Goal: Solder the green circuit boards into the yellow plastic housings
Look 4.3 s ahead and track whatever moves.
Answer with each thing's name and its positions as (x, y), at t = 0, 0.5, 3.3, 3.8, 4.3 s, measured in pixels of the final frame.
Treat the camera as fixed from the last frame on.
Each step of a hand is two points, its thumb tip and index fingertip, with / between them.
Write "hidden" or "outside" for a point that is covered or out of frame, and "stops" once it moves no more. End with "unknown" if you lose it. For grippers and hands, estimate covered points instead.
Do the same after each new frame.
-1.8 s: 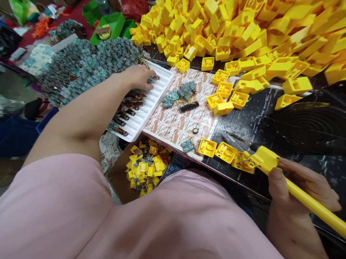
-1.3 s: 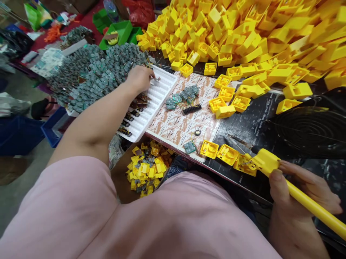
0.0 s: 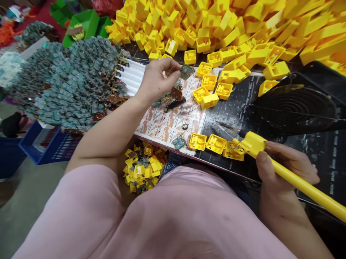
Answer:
yellow soldering gun: (254, 145) (287, 133) (283, 165) (294, 159) (257, 171)
green circuit board: (186, 72) (222, 124) hidden hidden hidden
left hand: (177, 73)/(178, 73) (229, 121)/(217, 114) (205, 135)/(201, 136) (204, 137)/(203, 137) (204, 140)/(201, 142)
right hand: (255, 151)/(266, 143) (247, 151)/(254, 143) (290, 178)/(316, 166) (334, 168)/(300, 155) (255, 181)/(271, 179)

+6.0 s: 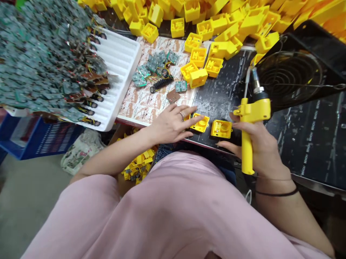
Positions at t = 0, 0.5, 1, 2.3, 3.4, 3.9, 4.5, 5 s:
yellow soldering gun: (254, 111) (245, 109) (245, 108) (222, 102) (297, 131) (233, 137) (238, 137) (236, 137)
yellow plastic housing: (222, 129) (222, 129) (219, 128) (210, 125) (216, 127) stops
yellow plastic housing: (198, 78) (198, 78) (195, 120) (198, 120) stops
green circuit board: (173, 96) (173, 96) (173, 96) (174, 114) (181, 127) hidden hidden hidden
left hand: (190, 134)/(197, 116) (188, 96)/(195, 86) (196, 122)/(210, 108) (173, 104)/(179, 106) (186, 116)/(186, 116) (189, 115)/(190, 116) (191, 113)/(189, 114) (193, 113)/(190, 113)
right hand: (220, 144)/(232, 126) (213, 138)/(221, 122) (217, 136)/(223, 119) (200, 129)/(203, 113) outside/(304, 118) (229, 149)/(245, 140) (231, 147)/(243, 151) (232, 147)/(241, 150)

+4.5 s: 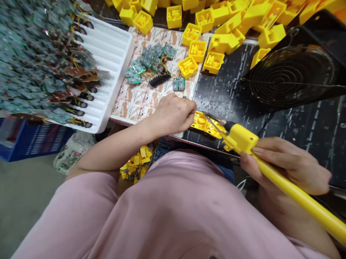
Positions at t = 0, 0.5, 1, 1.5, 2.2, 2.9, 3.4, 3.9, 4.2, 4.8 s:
yellow soldering gun: (241, 140) (239, 139) (245, 138) (248, 137) (251, 137) (236, 144) (252, 137) (272, 127) (280, 120) (242, 107)
yellow plastic housing: (200, 121) (200, 121) (200, 121) (200, 121) (200, 121) (200, 121) (200, 121) (200, 121) (199, 121) (171, 121)
green circuit board: hidden hidden hidden hidden (185, 124) hidden hidden hidden hidden (152, 116)
left hand: (190, 113)/(188, 113) (192, 112)/(189, 112) (192, 114)/(190, 114) (193, 113)/(191, 113) (191, 112)/(192, 112) (188, 122)/(185, 123) (188, 121)/(185, 122) (187, 121)/(185, 121) (196, 128)/(202, 114) (178, 73)/(182, 75)
right hand: (233, 150)/(246, 154) (234, 149)/(244, 154) (245, 149)/(255, 153) (240, 148)/(263, 138) (245, 147)/(261, 136) (237, 157)/(245, 157) unknown

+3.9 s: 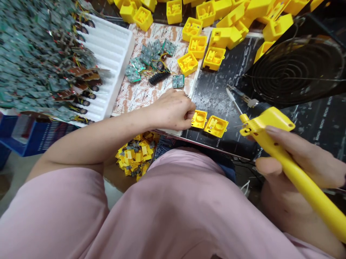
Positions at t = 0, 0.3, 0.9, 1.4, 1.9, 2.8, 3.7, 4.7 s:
yellow soldering gun: (270, 125) (280, 118) (241, 105) (249, 77) (248, 70) (272, 92) (286, 160) hidden
yellow plastic housing: (216, 127) (216, 127) (216, 127) (216, 127) (216, 127) (208, 124) (200, 122) (200, 122)
yellow plastic housing: (199, 119) (198, 120) (168, 119) (168, 119) (168, 119) (168, 119) hidden hidden
green circuit board: (178, 81) (178, 81) (176, 77) (201, 100) (206, 103) (197, 110) hidden hidden
left hand: (186, 119)/(184, 120) (194, 126)/(201, 112) (177, 70)/(181, 72) (197, 103)/(204, 95) (186, 101)/(192, 87) (208, 86)/(211, 95) (188, 120)/(186, 120) (189, 120)/(188, 119)
right hand: (248, 154)/(259, 128) (238, 140)/(253, 124) (207, 136)/(219, 114) (211, 107)/(221, 93) (211, 101)/(224, 86) (209, 129)/(238, 105) (308, 182)/(302, 142) unknown

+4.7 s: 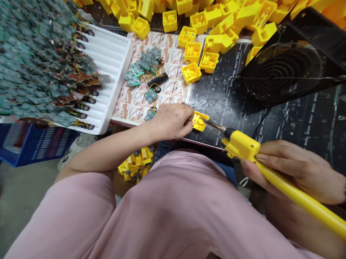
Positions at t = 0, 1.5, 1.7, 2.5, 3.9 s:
yellow plastic housing: (200, 121) (200, 121) (200, 121) (200, 121) (162, 129)
left hand: (188, 120)/(186, 119) (188, 114)/(192, 115) (191, 114)/(190, 116) (191, 114)/(189, 116) (158, 137)/(172, 128)

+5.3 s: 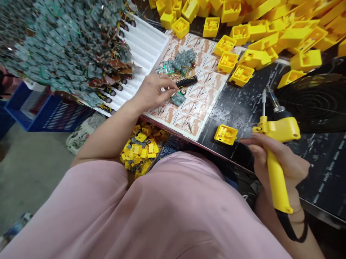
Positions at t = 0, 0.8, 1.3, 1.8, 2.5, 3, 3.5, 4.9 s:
yellow soldering gun: (280, 130) (261, 123) (297, 143) (287, 151) (276, 160) (272, 158) (268, 157) hidden
left hand: (176, 89)/(178, 90) (189, 103)/(189, 105) (210, 125)/(209, 126) (213, 122)/(211, 123) (214, 121)/(208, 123) (212, 125)/(220, 111) (210, 125)/(209, 127) (211, 129)/(204, 128)
right hand: (244, 143)/(250, 135) (222, 147)/(237, 130) (247, 153)/(256, 146) unknown

